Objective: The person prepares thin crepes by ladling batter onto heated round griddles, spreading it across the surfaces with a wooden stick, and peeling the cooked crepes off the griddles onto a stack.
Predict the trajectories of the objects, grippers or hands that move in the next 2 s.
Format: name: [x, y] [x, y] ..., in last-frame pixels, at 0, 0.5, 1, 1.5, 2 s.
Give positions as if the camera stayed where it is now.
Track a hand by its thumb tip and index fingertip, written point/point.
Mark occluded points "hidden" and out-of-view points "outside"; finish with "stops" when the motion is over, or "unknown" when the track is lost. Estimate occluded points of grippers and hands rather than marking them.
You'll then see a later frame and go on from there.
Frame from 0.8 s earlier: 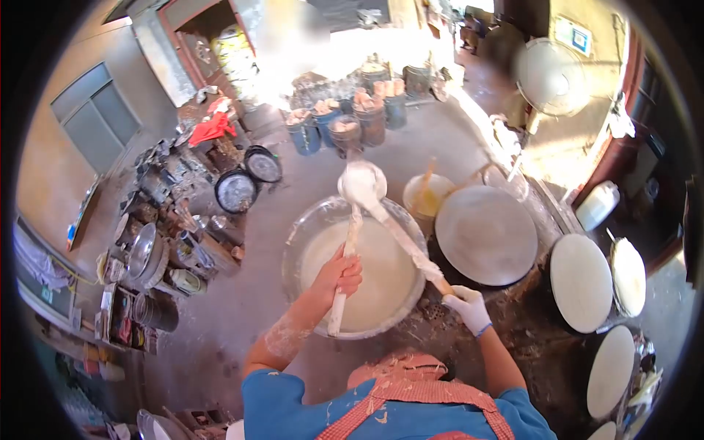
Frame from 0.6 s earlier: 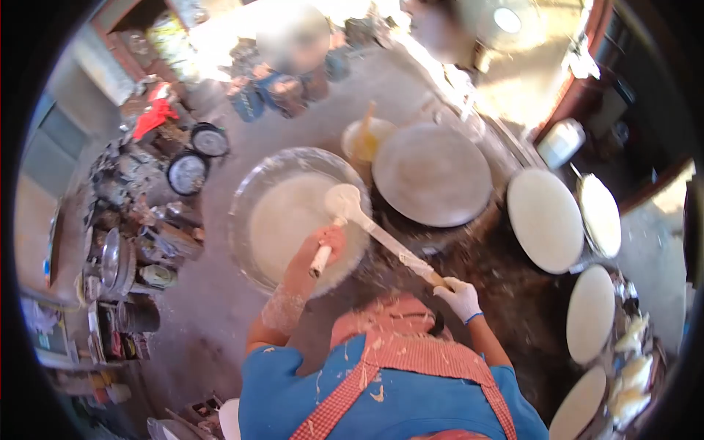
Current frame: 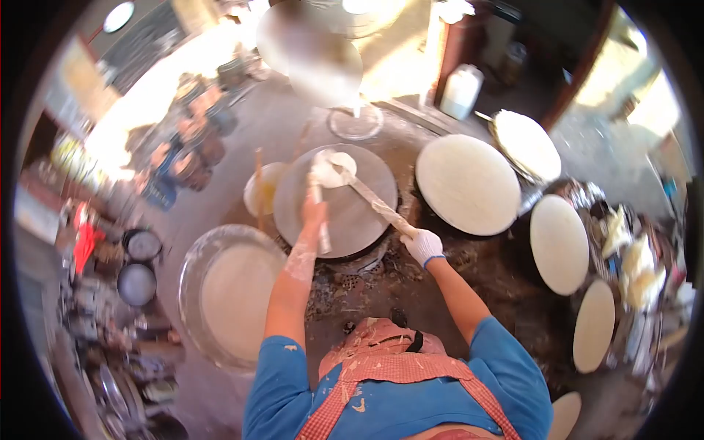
batter-coated metal ladle: [317, 198] [253, 171] [278, 278] [281, 277] [277, 292]
wooden spreading stick: [377, 203] [375, 177] [332, 200] [357, 177] [336, 184]
left hand: [320, 205]/[311, 186] [267, 190]/[251, 165] [280, 302]/[274, 276] [283, 305]/[275, 280] [292, 310]/[270, 292]
right hand: [406, 238]/[406, 228] [386, 216]/[386, 207] [352, 219]/[355, 214] [380, 205]/[376, 196] [374, 201]/[368, 199]

